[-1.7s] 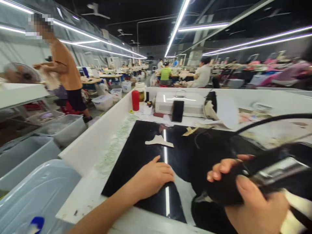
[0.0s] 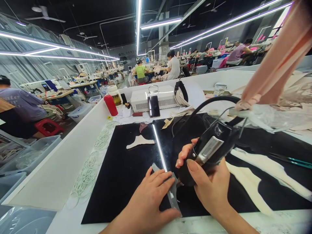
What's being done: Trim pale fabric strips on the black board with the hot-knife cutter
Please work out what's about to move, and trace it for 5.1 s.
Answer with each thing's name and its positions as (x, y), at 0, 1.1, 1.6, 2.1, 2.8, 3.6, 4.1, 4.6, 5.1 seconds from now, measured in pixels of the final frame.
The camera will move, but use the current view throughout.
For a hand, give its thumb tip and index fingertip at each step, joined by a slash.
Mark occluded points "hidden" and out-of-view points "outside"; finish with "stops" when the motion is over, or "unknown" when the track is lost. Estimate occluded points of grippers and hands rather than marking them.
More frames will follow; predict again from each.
black hot-knife cutter: (210, 148) (243, 131) (248, 135) stops
translucent grey fabric strip: (170, 186) (169, 183) (160, 178) (162, 175) (171, 194) (170, 191) (170, 192) (168, 191) (166, 188)
left hand: (181, 218)/(177, 179) (153, 170)/(154, 172) (155, 177)/(153, 176) (156, 177)/(154, 174) (162, 181)/(165, 179) (160, 178)/(166, 180) (161, 176)/(163, 182) stops
right hand: (185, 157)/(192, 149) (204, 144)/(220, 126) (158, 186)/(163, 186) (156, 179)/(161, 175) (162, 176)/(164, 184) (164, 177)/(164, 183) (165, 179)/(163, 185) (164, 182)/(162, 186) (164, 182)/(163, 189)

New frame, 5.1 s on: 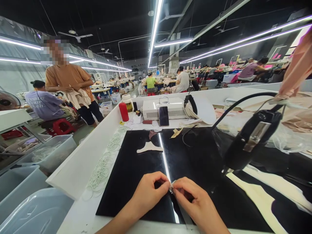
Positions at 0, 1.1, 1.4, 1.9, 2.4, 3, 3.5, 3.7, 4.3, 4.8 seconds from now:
translucent grey fabric strip: (175, 194) (175, 191) (176, 193) (174, 198) (172, 197) (168, 198) (169, 199) (168, 200) (170, 199) (171, 199)
left hand: (169, 184)/(171, 187) (159, 180)/(161, 184) (157, 179)/(159, 183) (156, 173)/(162, 173) (163, 182)/(165, 184) (167, 183)/(165, 174) (167, 186)/(165, 176) (164, 186)/(165, 177) (167, 186)/(167, 181) (168, 183)/(166, 184)
right hand: (173, 188)/(172, 195) (184, 196)/(186, 206) (187, 198)/(189, 208) (187, 199)/(189, 207) (177, 181)/(173, 175) (170, 183)/(167, 186) (170, 184)/(168, 189) (169, 183)/(167, 186) (171, 180)/(169, 187) (169, 182)/(168, 190)

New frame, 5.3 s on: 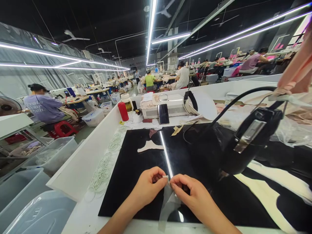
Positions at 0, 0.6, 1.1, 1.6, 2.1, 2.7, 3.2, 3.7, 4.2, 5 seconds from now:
translucent grey fabric strip: (170, 198) (172, 200) (176, 194) (174, 191) (173, 184) (176, 179) (175, 181) (172, 178) (171, 177) (174, 179)
left hand: (168, 179)/(166, 182) (168, 181)/(167, 184) (167, 178)/(167, 181) (163, 182)/(171, 186) (166, 186)/(169, 176) (168, 188)/(171, 178) (169, 191)/(172, 178) (158, 179)/(158, 182) (156, 174)/(162, 174) (158, 176)/(165, 179)
right hand: (172, 184)/(172, 192) (174, 184)/(173, 191) (182, 177)/(177, 177) (184, 189)/(178, 183) (187, 183)/(182, 182) (183, 171)/(180, 174) (177, 174)/(171, 170) (181, 179)/(175, 180) (178, 185)/(172, 186) (182, 185)/(178, 189)

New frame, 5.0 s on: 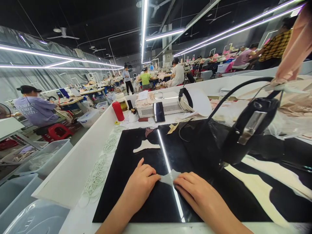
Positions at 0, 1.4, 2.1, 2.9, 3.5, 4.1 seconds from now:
translucent grey fabric strip: (170, 178) (164, 177) stops
left hand: (154, 176)/(161, 179) (154, 174)/(155, 177) (154, 172)/(154, 177) (154, 174)/(155, 178) (149, 169)/(152, 169) (152, 182)/(159, 179)
right hand: (179, 183)/(174, 188) (169, 185)/(162, 182) (167, 190)/(161, 179) (166, 190)/(160, 178) (166, 190)/(161, 179) (163, 191)/(160, 179)

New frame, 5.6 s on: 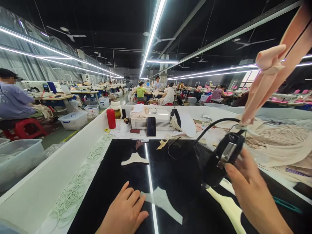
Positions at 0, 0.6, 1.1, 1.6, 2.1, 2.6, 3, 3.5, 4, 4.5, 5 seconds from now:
black hot-knife cutter: hidden (173, 155) (158, 155) (160, 155) (161, 155) (175, 153) (178, 155) (179, 156) (174, 155) (175, 154) (171, 157)
translucent grey fabric strip: (160, 199) (163, 200) (155, 200) (154, 200) (153, 200) (161, 200) (160, 199) (161, 199) (160, 199) (160, 200) (160, 201)
left hand: (147, 210)/(147, 197) (153, 217)/(147, 198) (153, 217)/(148, 198) (150, 213)/(147, 197) (149, 212)/(147, 196) (150, 212)/(147, 197) (147, 210)/(147, 202) (148, 211)/(151, 200) stops

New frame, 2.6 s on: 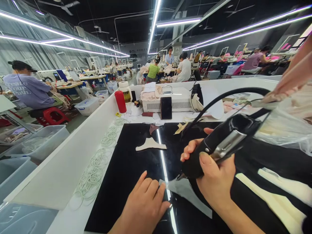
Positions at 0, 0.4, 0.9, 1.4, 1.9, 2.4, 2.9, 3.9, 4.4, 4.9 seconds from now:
black hot-knife cutter: (220, 146) (220, 147) (218, 148) (211, 146) (212, 146) (206, 149) (201, 150) (210, 146) (260, 160) (274, 171)
translucent grey fabric strip: (183, 189) (182, 188) (183, 188) (182, 188) (182, 189) (181, 190) (179, 191) (182, 190) (177, 186) (175, 180)
left hand: (170, 200)/(166, 184) (168, 199)/(166, 188) (169, 201)/(171, 188) (170, 201)/(171, 188) (170, 202)/(172, 188) (170, 201)/(171, 188) (170, 202)/(170, 187) (169, 200)/(171, 188) (159, 193)/(166, 185) (155, 185)/(160, 176)
right hand: (197, 148)/(205, 132) (197, 150)/(207, 134) (196, 150)/(204, 140) (190, 150)/(197, 143) (191, 151)/(198, 143) (186, 153)/(193, 140) (180, 155)/(188, 147) (185, 154)/(193, 145) (232, 162)/(241, 150) (242, 173)/(249, 157)

